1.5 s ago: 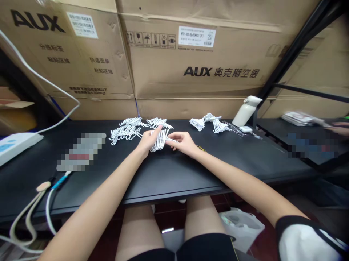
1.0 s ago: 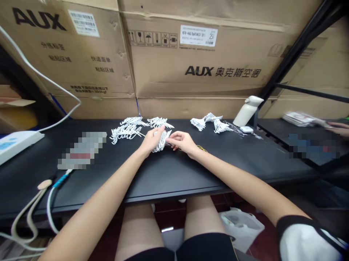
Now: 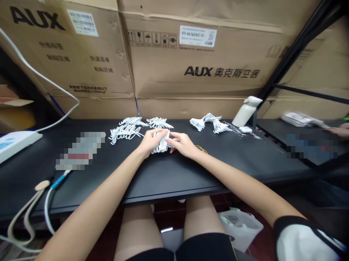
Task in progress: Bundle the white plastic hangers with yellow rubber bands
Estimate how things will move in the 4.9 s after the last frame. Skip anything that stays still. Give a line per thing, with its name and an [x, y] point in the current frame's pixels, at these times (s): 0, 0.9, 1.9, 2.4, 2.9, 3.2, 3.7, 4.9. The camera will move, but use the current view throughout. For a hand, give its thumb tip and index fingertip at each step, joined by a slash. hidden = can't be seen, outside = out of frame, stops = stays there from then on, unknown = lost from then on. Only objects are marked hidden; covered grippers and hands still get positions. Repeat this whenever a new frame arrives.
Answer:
yellow rubber band: [181, 148] [181, 148] [181, 148] [181, 148] [181, 148] [181, 148] [181, 148] [172, 130]
left hand: [168, 131]/[169, 131] [169, 133]/[168, 132] [169, 132]/[169, 133] [169, 132]/[168, 133] [167, 132]/[166, 131] [169, 134]/[168, 131] [162, 130]/[162, 129] [164, 127]/[162, 126]
right hand: [165, 140]/[161, 137] [166, 145]/[168, 143] [166, 143]/[169, 146] [166, 142]/[169, 144] [166, 144]/[166, 143] [166, 143]/[167, 145] [175, 132]/[175, 131] [173, 132]/[172, 127]

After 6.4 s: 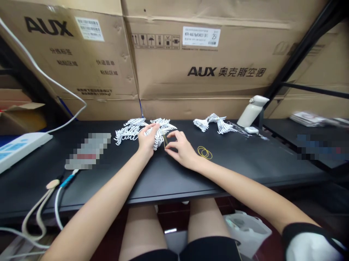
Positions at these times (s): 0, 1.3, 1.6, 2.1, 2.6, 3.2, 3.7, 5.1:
bundle of white plastic hangers: [158, 138] [167, 147] [168, 150] [163, 141] [164, 140] [165, 139] [162, 138] [160, 135]
yellow rubber band: [165, 142] [177, 132] [178, 140] hidden hidden hidden hidden [165, 136]
left hand: [161, 125]/[157, 124] [176, 136]/[175, 135] [178, 140]/[177, 139] [167, 128]/[163, 126] [169, 129]/[165, 126] [170, 128]/[166, 124] [164, 126]/[161, 123] [159, 124]/[159, 123]
right hand: [166, 149]/[166, 151] [181, 131]/[173, 130] [179, 135]/[174, 136] [171, 146]/[166, 149] [173, 145]/[170, 147] [177, 130]/[177, 129] [167, 143]/[170, 137] [171, 140]/[170, 142]

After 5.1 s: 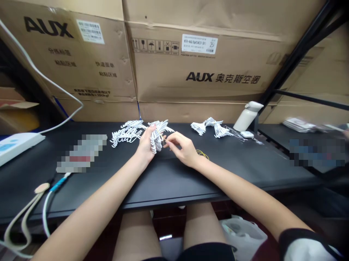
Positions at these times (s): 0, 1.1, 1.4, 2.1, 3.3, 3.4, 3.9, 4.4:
bundle of white plastic hangers: [158, 138] [162, 142] [163, 144] [163, 145] [172, 148] [171, 148] [172, 151] [171, 151]
yellow rubber band: [163, 139] [169, 139] [171, 143] [174, 144] [179, 144] [179, 145] [180, 145] [182, 144]
left hand: [157, 127]/[157, 125] [165, 129]/[163, 124] [168, 133]/[165, 128] [170, 135]/[165, 133] [175, 145]/[177, 132] [176, 147]/[179, 136] [179, 145]/[181, 140] [179, 151]/[182, 146]
right hand: [169, 144]/[168, 146] [171, 141]/[171, 142] [177, 137]/[176, 137] [176, 136]/[178, 137] [177, 135]/[178, 137] [177, 136]/[179, 138] [175, 140]/[177, 142] [178, 130]/[186, 137]

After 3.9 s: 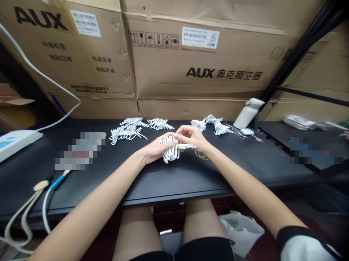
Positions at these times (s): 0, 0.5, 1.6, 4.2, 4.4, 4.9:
bundle of white plastic hangers: [172, 149] [171, 148] [170, 147] [174, 141] [174, 142] [172, 136]
right hand: [174, 137]/[176, 139] [178, 127]/[186, 134] [185, 122]/[182, 122] [180, 127]/[180, 133] [177, 132]/[179, 137] [176, 140]/[176, 141]

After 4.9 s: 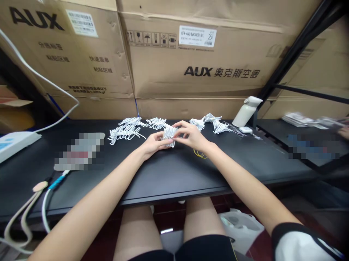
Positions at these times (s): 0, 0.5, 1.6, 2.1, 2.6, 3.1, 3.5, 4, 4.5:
bundle of white plastic hangers: [170, 135] [170, 134] [170, 142] [171, 143] [171, 143] [170, 143] [170, 142] [170, 143] [196, 116]
yellow rubber band: hidden hidden hidden hidden hidden hidden [173, 147] [172, 150] [194, 122]
left hand: [174, 142]/[174, 135] [172, 138]/[172, 134] [162, 140]/[164, 131] [172, 144]/[174, 139] [171, 141]/[172, 137] [169, 138]/[171, 136] [165, 137]/[166, 135] [166, 136]/[166, 137] [163, 135]/[163, 135]
right hand: [175, 139]/[175, 140] [178, 135]/[178, 137] [176, 143]/[182, 141] [174, 141]/[175, 143] [176, 139]/[177, 139] [175, 142]/[175, 142] [175, 138]/[174, 138] [172, 139]/[174, 137] [203, 111]/[204, 114]

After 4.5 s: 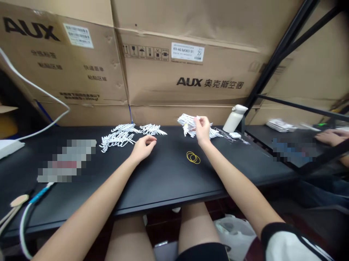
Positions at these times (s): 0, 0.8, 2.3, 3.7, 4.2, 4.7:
bundle of white plastic hangers: [188, 123] [204, 129] [201, 130] stops
loose bunch of white plastic hangers: [116, 141] [116, 141] [116, 141] [150, 140] stops
left hand: [157, 142]/[157, 141] [157, 144]/[158, 144] [134, 136]/[125, 134] [134, 131]/[135, 131] [132, 140]/[133, 132] unknown
right hand: [195, 118]/[196, 121] [209, 123]/[208, 123] [200, 123]/[203, 117] [175, 137]/[173, 137] [174, 139]/[172, 140] [174, 140]/[172, 140]

